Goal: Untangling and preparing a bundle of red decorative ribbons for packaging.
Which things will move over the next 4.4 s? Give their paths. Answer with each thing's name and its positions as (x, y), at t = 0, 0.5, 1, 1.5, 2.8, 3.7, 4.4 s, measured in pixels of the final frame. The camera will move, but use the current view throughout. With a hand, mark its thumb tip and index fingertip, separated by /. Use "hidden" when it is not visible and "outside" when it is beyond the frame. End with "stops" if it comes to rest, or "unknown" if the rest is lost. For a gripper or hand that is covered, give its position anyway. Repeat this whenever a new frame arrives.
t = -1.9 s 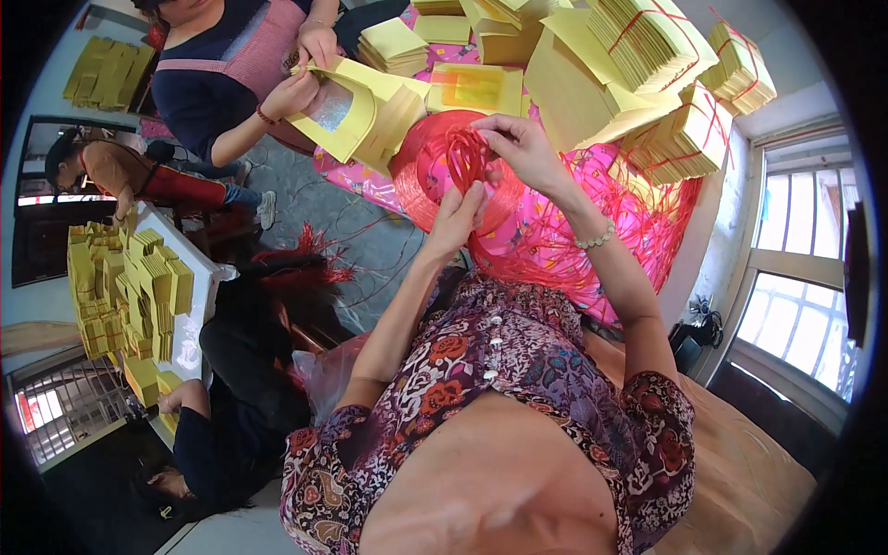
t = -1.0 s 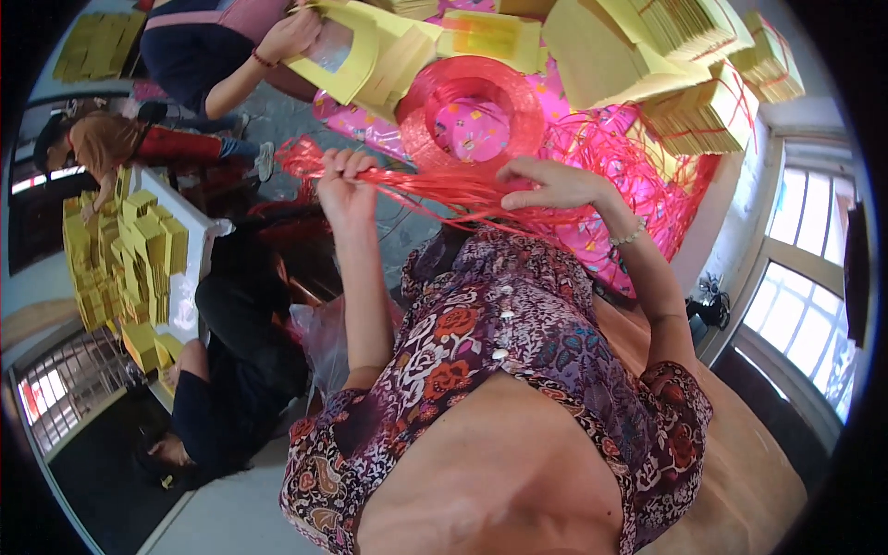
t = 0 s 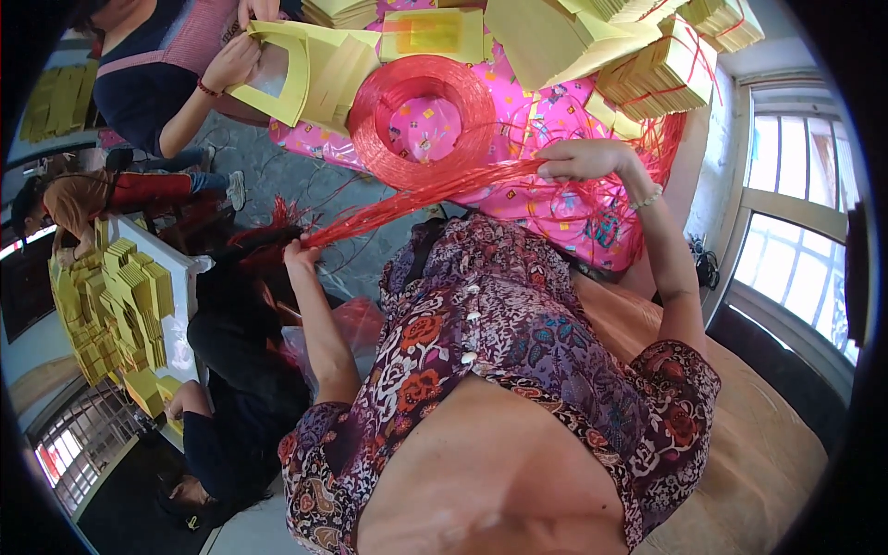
bundle of red ribbon strands: (479, 178) (457, 181) (450, 168) (454, 164) (461, 176) (462, 165) (478, 168)
left hand: (295, 231)/(301, 230) (441, 166)/(443, 176) (331, 197)/(332, 217) (398, 160)/(386, 136) (467, 193)/(459, 137) (465, 146)/(471, 122) (496, 139)/(511, 149)
right hand: (541, 174)/(545, 180) (452, 200)/(464, 188) (547, 166)/(554, 172) (512, 162)/(517, 160) (492, 167)/(503, 161) (529, 87)/(510, 89) (534, 74)/(523, 63)

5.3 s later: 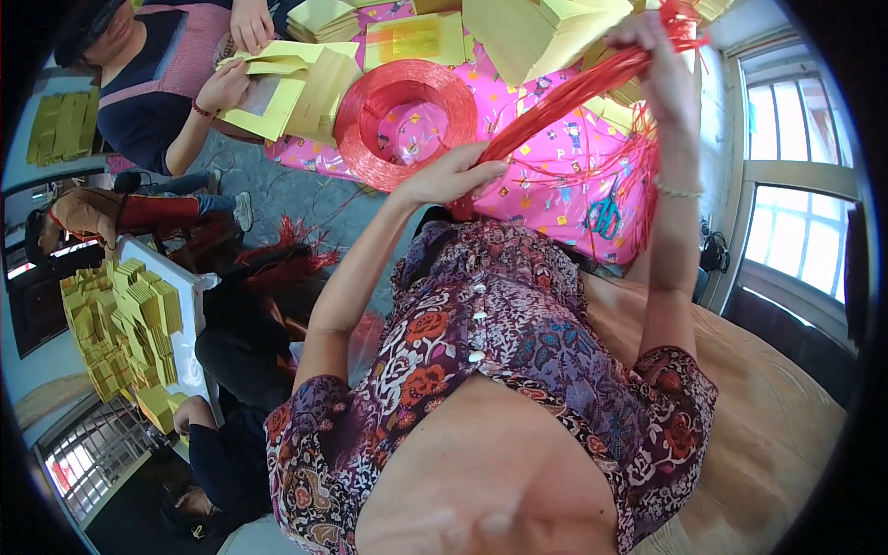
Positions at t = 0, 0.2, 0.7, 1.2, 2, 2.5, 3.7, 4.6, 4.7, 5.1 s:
bundle of red ribbon strands: (493, 150) (482, 156) (432, 167) (426, 173) (457, 123) (465, 164) (485, 147) (465, 215) stops
left hand: (503, 165)/(499, 176) (466, 175)/(461, 189) (489, 142)/(480, 137) (463, 144)/(461, 149) (345, 166)/(349, 160) (371, 160)/(381, 162) (345, 172)/(356, 170) (424, 137)/(437, 135) (432, 138)/(444, 129) (457, 134)/(475, 146)
right hand: (646, 15)/(637, 46) (709, 44)/(702, 62) (521, 123)/(523, 72) (473, 151)/(476, 136) (570, 94)/(571, 88) (509, 125)/(503, 92) (598, 120)/(603, 119) (445, 95)/(436, 90) (448, 90)/(439, 88) (455, 87)/(445, 77)

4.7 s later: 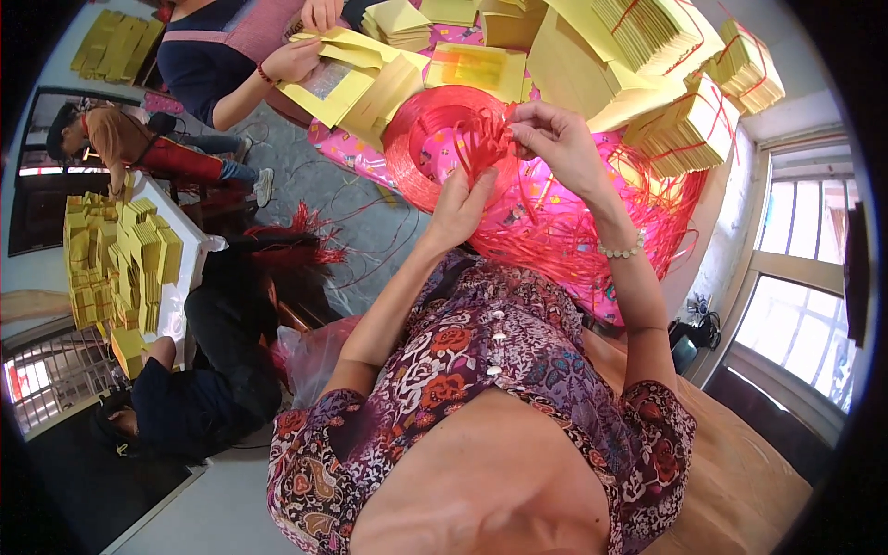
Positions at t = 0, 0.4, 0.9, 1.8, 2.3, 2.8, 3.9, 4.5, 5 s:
bundle of red ribbon strands: (499, 247) (504, 248) (495, 250) (488, 209) (478, 207) (479, 199) (491, 199) (501, 192) (502, 169)
left hand: (486, 167)/(498, 162) (511, 171)/(522, 185) (500, 163)/(501, 190) (281, 193)/(290, 206) (345, 190)/(327, 193) (456, 187)/(452, 196) (465, 211)/(472, 196) (498, 231)/(493, 167) (482, 183)/(487, 151)
right hand: (514, 129)/(506, 124) (521, 128)/(513, 116) (522, 125)/(515, 111) (559, 225)/(556, 223) (525, 207)/(536, 210) (508, 208)/(515, 205) (543, 209)/(553, 209) (526, 200)/(533, 192) (538, 181)/(547, 184)

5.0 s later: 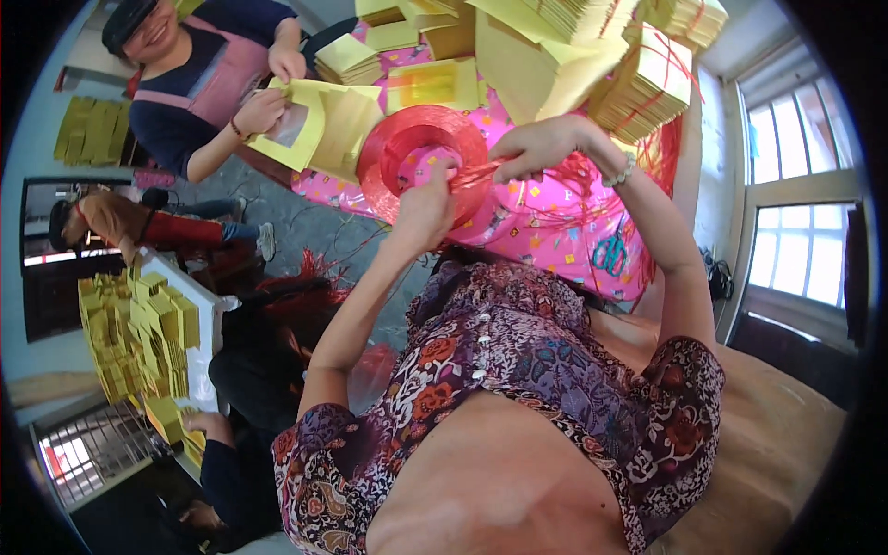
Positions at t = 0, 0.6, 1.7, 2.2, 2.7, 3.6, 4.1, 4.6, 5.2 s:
bundle of red ribbon strands: (465, 178) (474, 162) (473, 153) (506, 168) (483, 178) (428, 180) (413, 226) (369, 177) (405, 228)
left hand: (451, 196)/(448, 164) (475, 187)/(474, 156) (484, 118)/(502, 116) (513, 131)/(537, 142) (476, 117)/(495, 147) (343, 103)/(374, 117) (263, 229)/(266, 241) (252, 255)/(253, 265) (372, 209)/(369, 195)
right hand: (500, 180)/(511, 181) (519, 149)/(532, 154) (530, 46)/(521, 45) (524, 45)/(522, 39) (537, 65)/(522, 59) (430, 188)/(424, 183) (462, 230)/(477, 224) (389, 178)/(390, 173) (400, 224)/(414, 216)

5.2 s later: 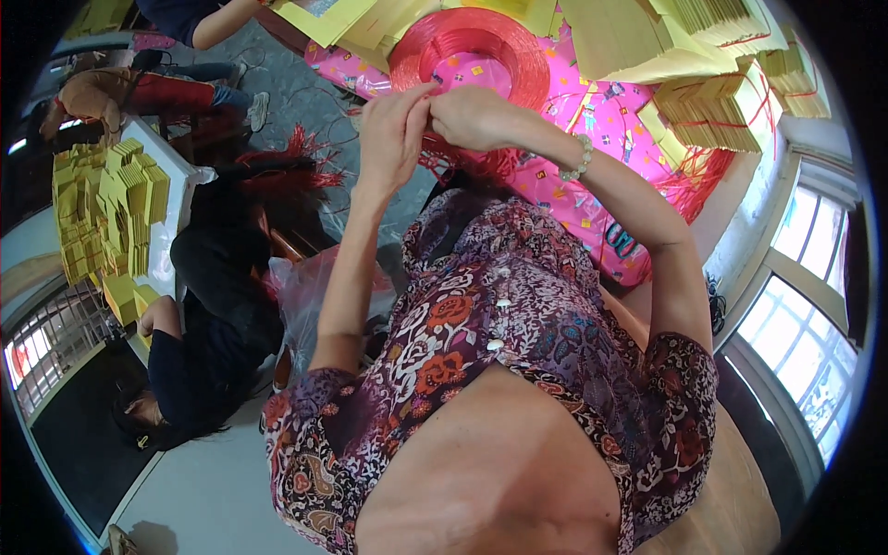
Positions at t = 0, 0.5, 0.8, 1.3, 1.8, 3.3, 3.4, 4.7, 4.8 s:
bundle of red ribbon strands: (437, 132) (449, 123) (459, 130) (495, 131) (496, 113) (550, 116) (550, 114) (528, 127) (527, 128)
left hand: (407, 100)/(406, 84) (353, 99)/(355, 106) (354, 121)/(354, 125) (508, 152)/(498, 107) (407, 112)/(391, 106) (551, 133)/(564, 93) (546, 129)/(556, 95) (558, 124)/(566, 142) (558, 123)/(563, 141)
right hand: (433, 126)/(449, 121) (516, 142)/(528, 149) (539, 143)/(557, 154) (510, 144)/(519, 151) (571, 132)/(587, 146) (559, 134)/(557, 125) (563, 136)/(560, 126) (627, 74)/(626, 67) (627, 74)/(626, 67)

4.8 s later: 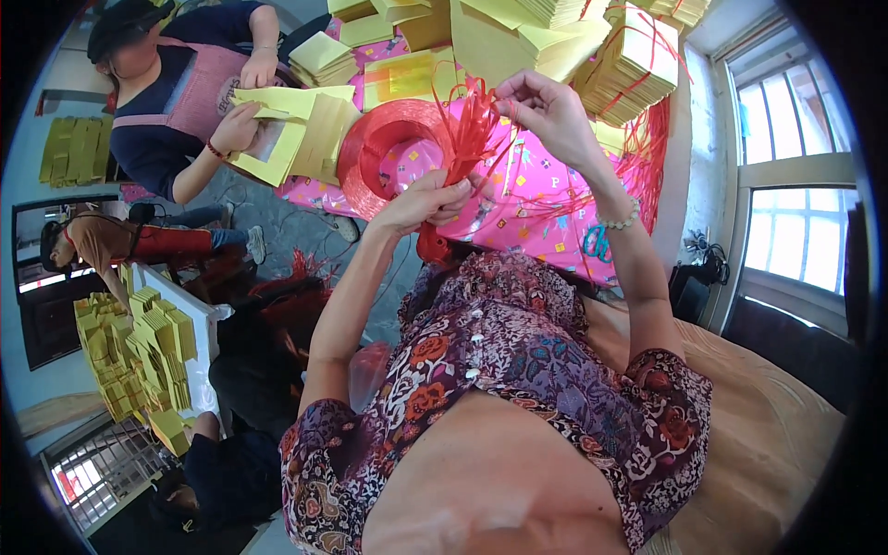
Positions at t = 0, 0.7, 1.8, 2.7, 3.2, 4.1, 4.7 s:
bundle of red ribbon strands: (447, 194) (424, 208) (392, 198) (427, 180) (419, 186) (466, 161) (467, 158)
left hand: (469, 178)/(487, 189) (447, 204)/(448, 213) (233, 234)/(232, 243) (336, 179)/(286, 175) (410, 201)/(408, 170) (352, 241)/(335, 198) (413, 183)/(416, 174)
right hand: (503, 104)/(501, 98) (497, 117)/(481, 106) (463, 195)/(481, 189) (445, 177)/(454, 164) (433, 198)/(448, 197) (505, 160)/(499, 152) (507, 169)/(520, 167)

